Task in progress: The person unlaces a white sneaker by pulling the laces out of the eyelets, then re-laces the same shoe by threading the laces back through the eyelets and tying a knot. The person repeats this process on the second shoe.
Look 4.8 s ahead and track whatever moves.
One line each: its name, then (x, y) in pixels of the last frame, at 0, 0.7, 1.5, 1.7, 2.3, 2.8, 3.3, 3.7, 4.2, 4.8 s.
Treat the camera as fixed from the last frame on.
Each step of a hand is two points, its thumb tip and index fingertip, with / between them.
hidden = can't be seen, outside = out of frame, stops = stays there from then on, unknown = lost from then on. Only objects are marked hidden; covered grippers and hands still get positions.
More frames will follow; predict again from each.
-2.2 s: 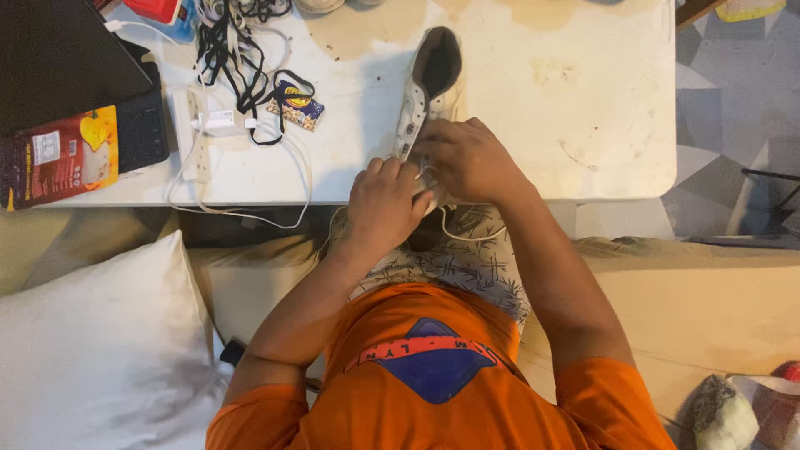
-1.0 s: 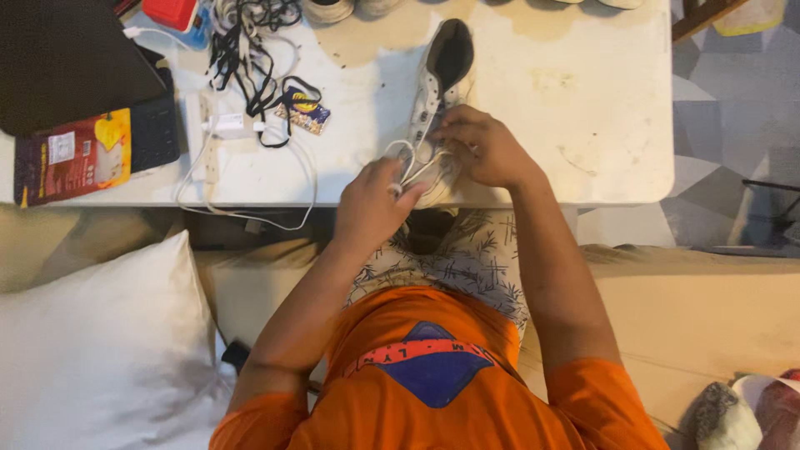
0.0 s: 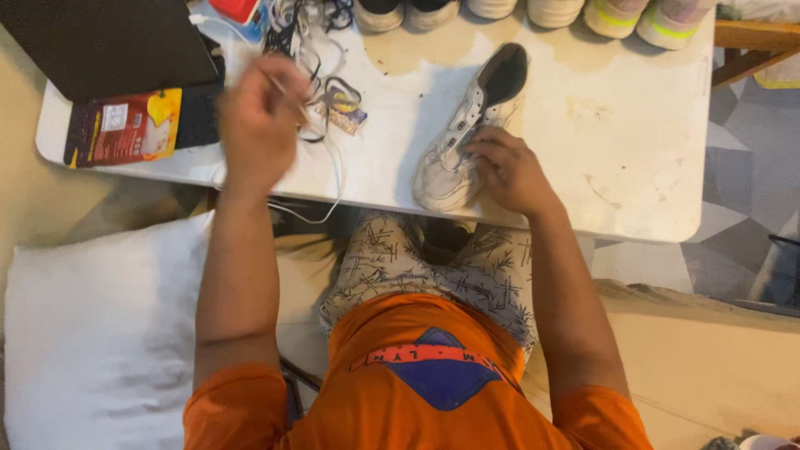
white Fila sneaker: (470, 129) (467, 131) (492, 165) (521, 149) (652, 133) (644, 137) stops
white Fila sneaker: hidden hidden hidden hidden hidden outside (579, 27) (458, 176) (457, 186) (439, 189)
white shoelace: (294, 100) (291, 21) (338, 35) (338, 35) (338, 35) hidden hidden hidden hidden hidden
white shoelace: hidden hidden hidden hidden hidden hidden outside (464, 161) (455, 189) (438, 195)
left hand: (304, 85)/(299, 85) (300, 21)/outside (425, 204)/(459, 148) (444, 175)/(466, 138) (450, 184)/(455, 166) (456, 191)/(460, 176) (452, 185)/(447, 159) (450, 208)/(448, 170) (450, 222)/(447, 195) (424, 230)/(438, 209)
right hand: (479, 163)/(468, 149) (477, 167)/(467, 156) (514, 196)/(526, 170) (533, 201)/(551, 182) (617, 171)/(665, 159) outside (562, 136)/(622, 121) (439, 263)/(470, 247) (455, 231)/(461, 193) (456, 223)/(467, 206)

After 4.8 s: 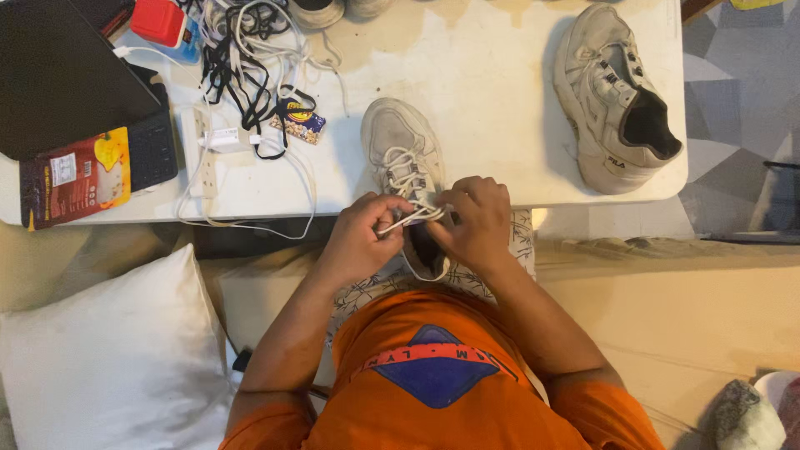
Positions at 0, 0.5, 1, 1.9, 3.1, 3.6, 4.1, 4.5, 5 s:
white Fila sneaker: (408, 185) (405, 184) (421, 163) (412, 177) (403, 174) (403, 176) (404, 175) (412, 172) (414, 173)
white shoelace: (408, 191) (409, 189) (415, 194) (410, 193) (403, 162) (404, 167) (406, 167) stops
left hand: (398, 230)/(409, 206) (393, 218)/(393, 190) (352, 249)/(363, 222) (335, 227)/(343, 220) (390, 207)/(385, 198) (399, 214)/(395, 205) (398, 207)/(394, 200) (391, 202)/(391, 194) (400, 213)/(401, 188)
right hand: (431, 217)/(439, 199) (426, 211)/(442, 191) (442, 194)/(455, 179) (438, 199)/(442, 188) (407, 230)/(431, 213) (408, 223)/(410, 209) (409, 218)/(410, 205) (421, 209)/(415, 189) (418, 215)/(414, 201)

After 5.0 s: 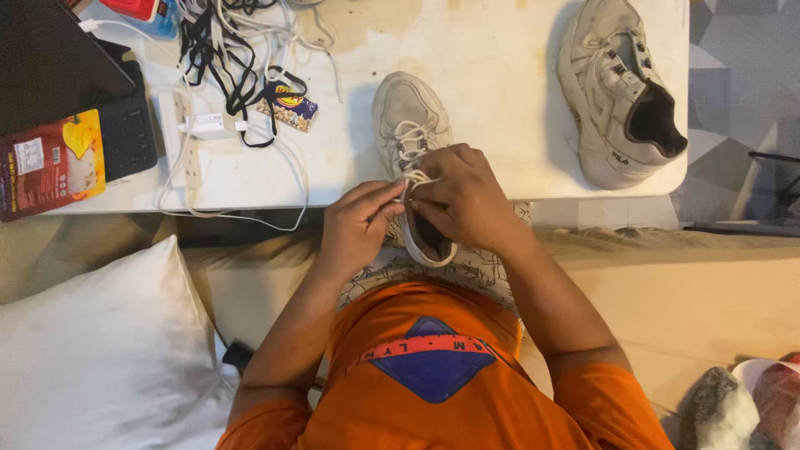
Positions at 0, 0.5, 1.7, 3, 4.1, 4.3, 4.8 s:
white Fila sneaker: (416, 165) (416, 164) (418, 166) (423, 144) (418, 144) (421, 145) (428, 139)
white shoelace: (412, 156) (414, 155) (415, 143) (431, 148) (425, 146) (425, 143) (432, 132)
left hand: (401, 206)/(403, 180) (402, 206)/(411, 181) (424, 180)/(428, 167) (390, 186)/(380, 166) (399, 185)/(390, 178) (405, 178)/(393, 173) (403, 189)/(410, 155)
right hand: (420, 209)/(416, 195) (419, 206)/(415, 196) (451, 196)/(455, 174) (455, 155)/(452, 174) (414, 196)/(419, 187) (416, 192)/(422, 184) (410, 170)/(417, 166)

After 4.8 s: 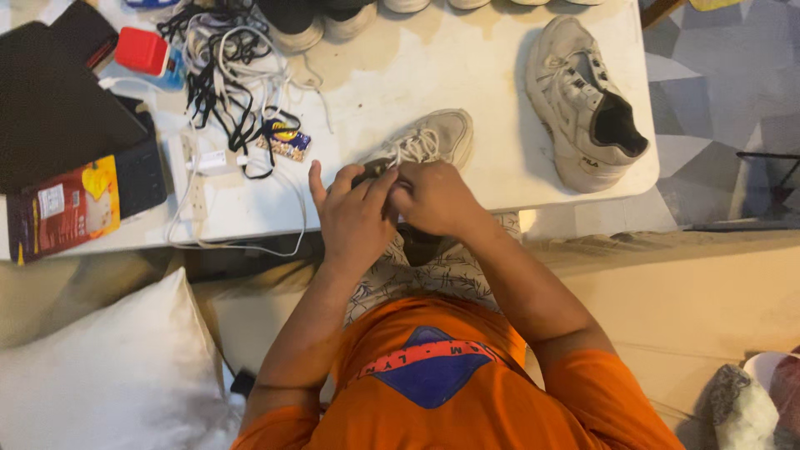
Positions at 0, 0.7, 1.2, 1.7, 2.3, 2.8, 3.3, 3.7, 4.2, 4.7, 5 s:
white Fila sneaker: (410, 156) (411, 166) (404, 152) (415, 159) (414, 170) (403, 193) (434, 218) (415, 210) (402, 204) stops
white shoelace: (415, 150) (418, 164) (417, 167) (405, 157) (421, 210) (411, 219) (447, 210) (423, 204) (402, 218) (398, 201) (431, 207)
left hand: (391, 204)/(394, 172) (395, 208)/(392, 195) (388, 183)/(376, 172) (383, 220)/(391, 208) (396, 216)/(389, 206) (386, 239)/(381, 231) (401, 256)/(391, 246) (390, 235)/(389, 224) (397, 230)/(386, 213) (403, 225)/(385, 223) (407, 236)/(390, 231)
right hand: (396, 186)/(403, 182) (400, 207)/(422, 212) (463, 233)/(463, 228) (400, 191)/(401, 181) (584, 294)/(571, 280) (425, 231)/(416, 214) (594, 137)/(547, 125) (487, 169)/(494, 146) (405, 213)/(392, 200) (399, 206)/(391, 189) (450, 145)/(436, 143)

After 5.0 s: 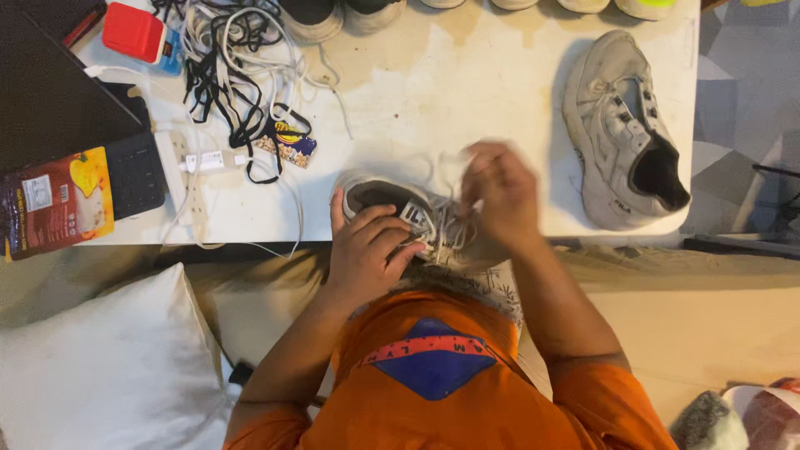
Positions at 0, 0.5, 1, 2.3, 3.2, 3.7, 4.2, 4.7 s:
white Fila sneaker: (421, 219) (427, 212) (443, 204) (430, 185) (428, 196) (429, 199) (433, 202) (425, 198)
white shoelace: (450, 219) (442, 183) (437, 207) (441, 169) (432, 190) (444, 197) (453, 184) (444, 207)
left hand: (422, 248)/(405, 241) (410, 200)/(421, 189) (421, 170)/(416, 166) (426, 189)/(413, 170) (405, 224)/(411, 221) (407, 227)/(406, 229) (403, 232)/(406, 232) (406, 220)/(415, 220)
right hand: (477, 155)/(462, 152) (426, 220)/(428, 209) (414, 294)/(419, 279) (456, 192)/(448, 177) (439, 219)/(425, 208) (462, 173)/(482, 183) (530, 79)/(535, 89) (471, 213)/(444, 186)

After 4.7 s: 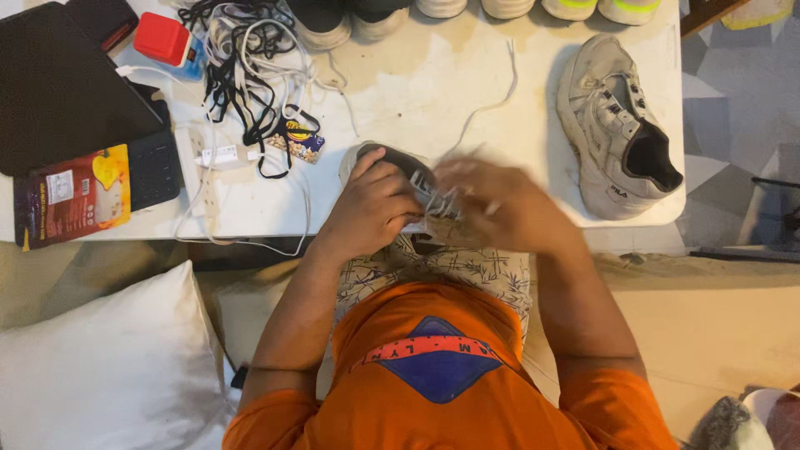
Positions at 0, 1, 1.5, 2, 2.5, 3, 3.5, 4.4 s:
white shoelace: (440, 198) (446, 208) (440, 201) (445, 223) (438, 187) (429, 197) (410, 220) (434, 162)
left hand: (405, 216)/(413, 215) (420, 233)/(411, 216) (428, 217)/(426, 199) (426, 211)/(421, 204) (434, 188)/(427, 187) (420, 227)/(422, 222) (354, 326)/(351, 316) (436, 172)/(429, 168)
right hand: (465, 203)/(438, 176) (483, 184)/(480, 165) (462, 211)/(454, 196) (485, 355)/(476, 332) (443, 197)/(445, 176) (440, 186)/(444, 168) (431, 184)/(435, 169) (440, 170)/(444, 155)

